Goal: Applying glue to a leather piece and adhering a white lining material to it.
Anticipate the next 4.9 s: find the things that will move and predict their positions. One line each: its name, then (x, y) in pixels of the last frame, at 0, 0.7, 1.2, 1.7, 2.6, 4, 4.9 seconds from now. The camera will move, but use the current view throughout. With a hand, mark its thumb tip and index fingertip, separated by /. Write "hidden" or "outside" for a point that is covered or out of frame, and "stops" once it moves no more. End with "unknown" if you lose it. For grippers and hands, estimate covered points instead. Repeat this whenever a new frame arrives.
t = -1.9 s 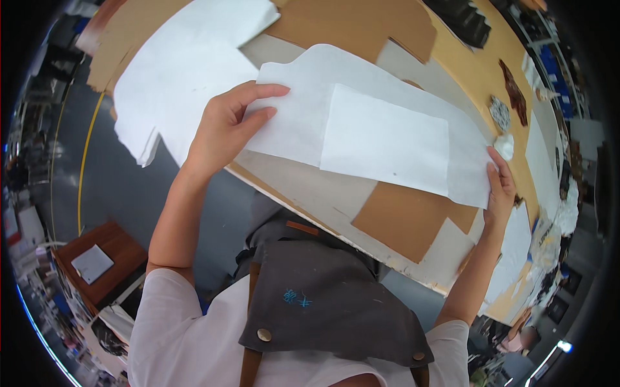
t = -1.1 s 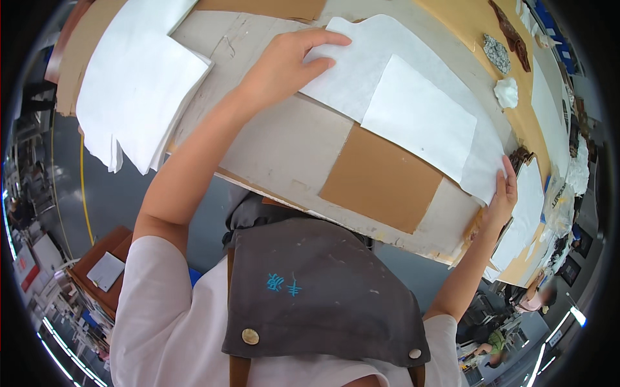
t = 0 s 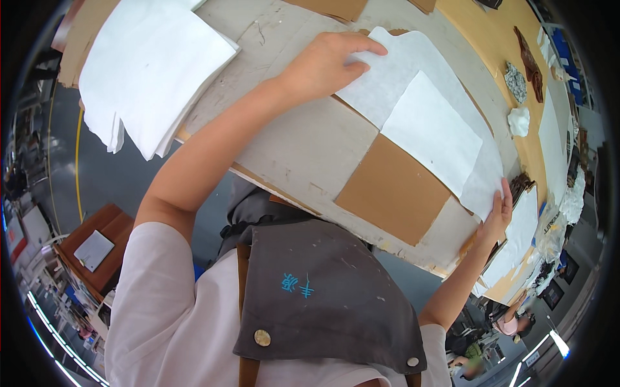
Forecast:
left hand: (363, 66)/(381, 54) (362, 66)/(379, 54) (344, 77)/(364, 59) (339, 82)/(361, 61) (320, 80)/(340, 65) (416, 185)/(437, 182) (425, 194)/(441, 188)
right hand: (496, 192)/(501, 179) (494, 191)/(498, 179) (494, 191)/(496, 179) (492, 191)/(496, 179) (491, 191)/(495, 179) (467, 189)/(493, 169) (464, 187)/(489, 165)

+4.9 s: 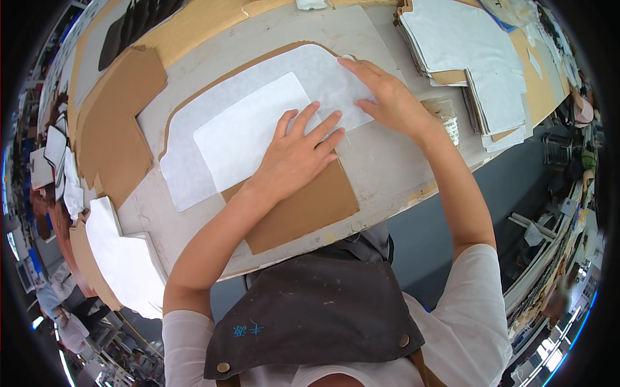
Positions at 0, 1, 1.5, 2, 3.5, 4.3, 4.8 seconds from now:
white T-shaped lining sheet: (255, 124) (259, 121) (261, 116) (262, 113) (263, 127) (265, 126) (256, 131)
left hand: (332, 157)/(338, 135) (347, 121)/(355, 97) (345, 105)/(351, 79) (345, 102)/(350, 77) (184, 179)/(164, 158) (213, 136)/(208, 132) (211, 163)/(205, 145)
right hand: (362, 100)/(342, 60) (383, 154)/(379, 121) (376, 157)/(379, 122) (374, 157)/(378, 122) (369, 102)/(374, 67) (304, 94)/(291, 73) (309, 106)/(303, 93)

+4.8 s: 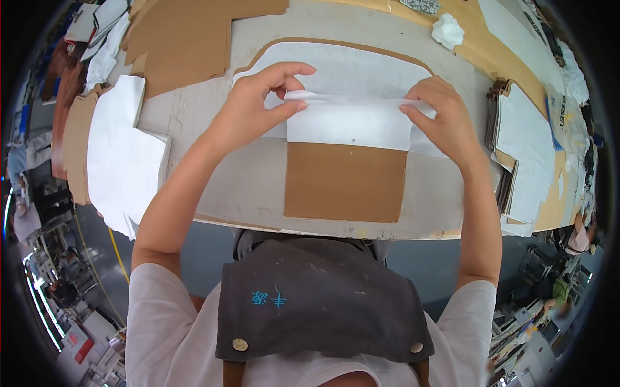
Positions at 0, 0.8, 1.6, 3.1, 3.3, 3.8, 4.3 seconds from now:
white T-shaped lining sheet: (349, 106) (349, 121) (346, 122) (352, 122) (352, 123) (352, 122) (355, 119)
left hand: (298, 107)/(304, 88) (288, 208)/(295, 202) (277, 191)/(287, 174) (306, 64)/(313, 46) (328, 62)/(335, 44) (332, 63)/(328, 59) (337, 58)/(335, 50)
right hand: (407, 115)/(408, 103) (389, 215)/(388, 209) (410, 201)/(402, 184) (430, 90)/(437, 79) (425, 87)/(430, 86) (433, 83)/(436, 82) (454, 123)/(454, 106)

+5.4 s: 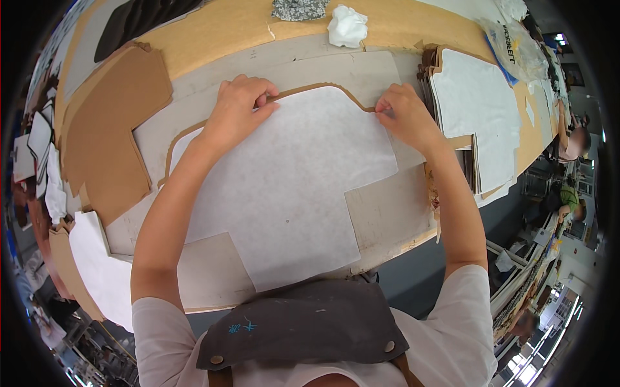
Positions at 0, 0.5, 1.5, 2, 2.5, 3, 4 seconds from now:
left hand: (270, 105)/(272, 95) (270, 104)/(268, 104) (277, 119)/(284, 100) (346, 110)/(343, 94) (364, 121)/(352, 114) (360, 118)/(353, 113) (366, 125)/(362, 118)
right hand: (384, 115)/(383, 113) (385, 113)/(387, 110) (385, 116)/(382, 109) (378, 107)/(378, 106) (372, 107)/(375, 104) (370, 107)/(373, 105) (375, 102)/(373, 96)

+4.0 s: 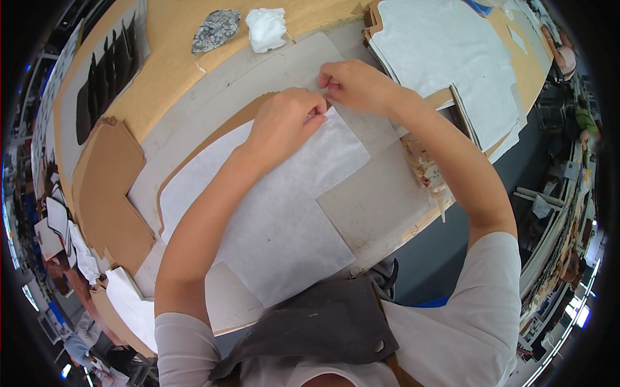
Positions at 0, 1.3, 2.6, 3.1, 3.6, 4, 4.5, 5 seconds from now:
left hand: (322, 120)/(316, 115) (273, 117)/(262, 103) (179, 184)/(175, 179) (189, 220)/(171, 201) unknown
right hand: (330, 90)/(327, 84) (348, 132)/(337, 107) (290, 97)/(289, 93) (280, 132)/(255, 111) (277, 144)/(259, 108) (291, 127)/(278, 89) (347, 137)/(336, 105) (347, 138)/(340, 104)

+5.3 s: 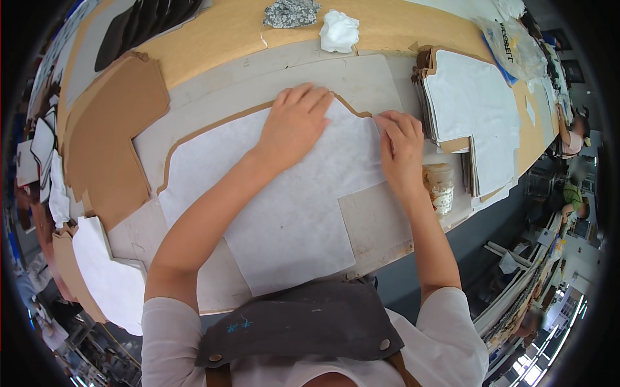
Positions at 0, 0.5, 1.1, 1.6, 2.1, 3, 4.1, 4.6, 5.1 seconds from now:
left hand: (329, 127)/(334, 98) (320, 95)/(320, 91) (316, 101)/(319, 101) (324, 101)/(327, 74) (320, 98)/(324, 78) (313, 158)/(312, 115) (180, 154)/(174, 136) (243, 126)/(237, 115) (244, 123)/(236, 118)
right hand: (385, 134)/(379, 117) (356, 108)/(355, 103) (341, 97)/(342, 95) (383, 97)/(381, 89) (374, 121)/(376, 114) (327, 151)/(330, 113) (312, 129)/(308, 96) (308, 122)/(302, 93) unknown

